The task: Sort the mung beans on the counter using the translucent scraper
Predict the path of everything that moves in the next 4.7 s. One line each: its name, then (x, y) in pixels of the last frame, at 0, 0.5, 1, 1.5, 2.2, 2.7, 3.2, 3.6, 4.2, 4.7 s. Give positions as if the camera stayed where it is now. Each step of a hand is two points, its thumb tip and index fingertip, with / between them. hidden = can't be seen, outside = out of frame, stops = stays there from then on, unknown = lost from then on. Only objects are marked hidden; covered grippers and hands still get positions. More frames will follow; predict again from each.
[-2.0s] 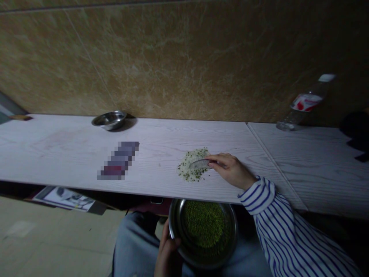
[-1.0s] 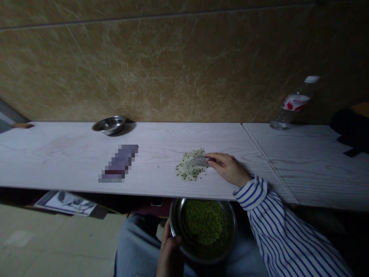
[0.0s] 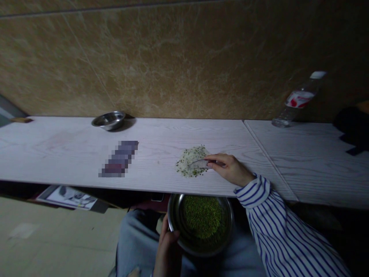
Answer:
translucent plastic scraper: (198, 165) (199, 166) (199, 168) (220, 163) (216, 171) (213, 175) (214, 178) (213, 179) (213, 177) (209, 177)
steel bowl of mung beans: (201, 222) (200, 222) (201, 221) (198, 222) (198, 222) (196, 222) (197, 221) (196, 221) (194, 220) (193, 220)
right hand: (208, 163)/(201, 159) (210, 164)/(203, 160) (209, 166)/(202, 162) (231, 166)/(225, 160) (227, 173)/(221, 167) (225, 177)/(218, 171) (225, 180)/(219, 173) (225, 181)/(219, 174) (224, 179)/(218, 173) (219, 178)/(212, 172)

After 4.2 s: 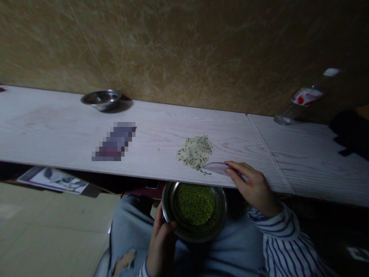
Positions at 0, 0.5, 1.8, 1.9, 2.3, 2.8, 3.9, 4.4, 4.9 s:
translucent plastic scraper: (216, 168) (212, 168) (209, 170) (206, 171) (200, 180) (212, 169) (207, 155) (212, 161) (212, 169)
left hand: (173, 218)/(169, 196) (171, 217)/(167, 196) (175, 219)/(170, 196) (174, 219)/(169, 197) (172, 222)/(166, 196) (166, 224)/(160, 199) (170, 219)/(164, 197) stops
right hand: (228, 170)/(222, 164) (224, 169)/(216, 163) (221, 173)/(214, 167) (219, 174)/(212, 167) (214, 183)/(206, 176) (224, 173)/(217, 165) (217, 157)/(210, 152) (222, 163)/(216, 157) (225, 170)/(218, 165)

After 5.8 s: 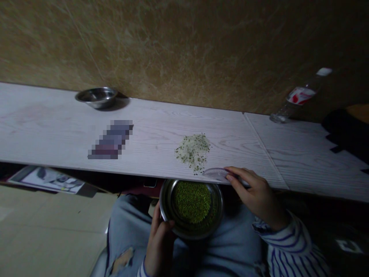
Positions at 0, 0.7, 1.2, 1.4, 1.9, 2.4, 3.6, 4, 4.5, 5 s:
translucent plastic scraper: (216, 174) (219, 168) (216, 169) (215, 170) (214, 171) (214, 167) (211, 171) (211, 169) (208, 172) (211, 161)
right hand: (229, 176)/(223, 170) (231, 171)/(226, 164) (229, 171)/(223, 165) (227, 173)/(222, 166) (227, 172)/(220, 166) (225, 170)/(220, 164) (223, 173)/(217, 167) (222, 171)/(216, 165) (220, 172)/(214, 166) (222, 162)/(216, 156)

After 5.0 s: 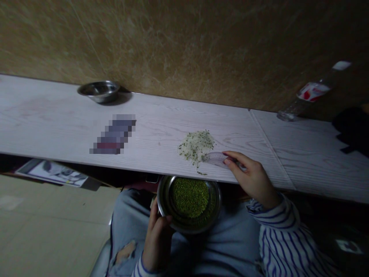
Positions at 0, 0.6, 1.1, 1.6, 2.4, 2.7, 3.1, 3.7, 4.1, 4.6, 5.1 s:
translucent plastic scraper: (215, 158) (215, 162) (215, 165) (213, 168) (211, 159) (210, 164) (209, 167) (211, 167) (208, 166) (206, 169) (209, 168)
right hand: (226, 160)/(220, 154) (227, 163)/(221, 156) (227, 166)/(221, 159) (225, 168)/(218, 162) (223, 160)/(216, 153) (221, 163)/(214, 158) (221, 166)/(214, 161) (222, 166)/(216, 161) (221, 167)/(214, 161) (217, 169)/(210, 163) (221, 170)/(213, 162)

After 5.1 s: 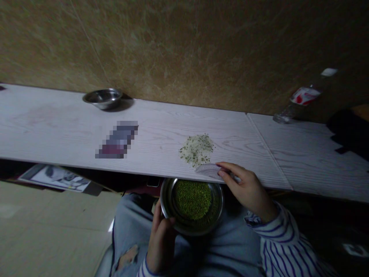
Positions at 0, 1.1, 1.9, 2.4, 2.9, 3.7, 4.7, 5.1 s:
translucent plastic scraper: (209, 170) (216, 132) (209, 135) (205, 144) (212, 141) (227, 146) (212, 157) (213, 159)
right hand: (220, 171)/(213, 164) (223, 134)/(220, 128) (215, 136)/(211, 132) (214, 146)/(208, 142) (220, 142)/(216, 137) (234, 148)/(231, 142) (216, 161)/(214, 154) (217, 163)/(213, 156)

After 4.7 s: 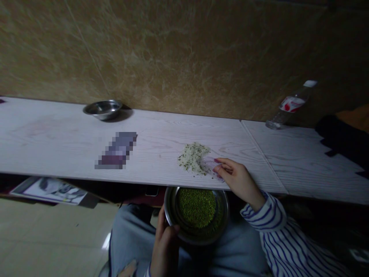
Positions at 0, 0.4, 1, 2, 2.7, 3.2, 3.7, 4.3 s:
translucent plastic scraper: (210, 164) (211, 166) (222, 171) (219, 175) (217, 175) (216, 176) (217, 172) (213, 174)
right hand: (214, 167)/(211, 161) (215, 170)/(211, 163) (230, 173)/(226, 168) (229, 176)/(224, 171) (226, 175)/(220, 170) (225, 176)/(219, 171) (226, 173)/(221, 168) (222, 175)/(216, 170)

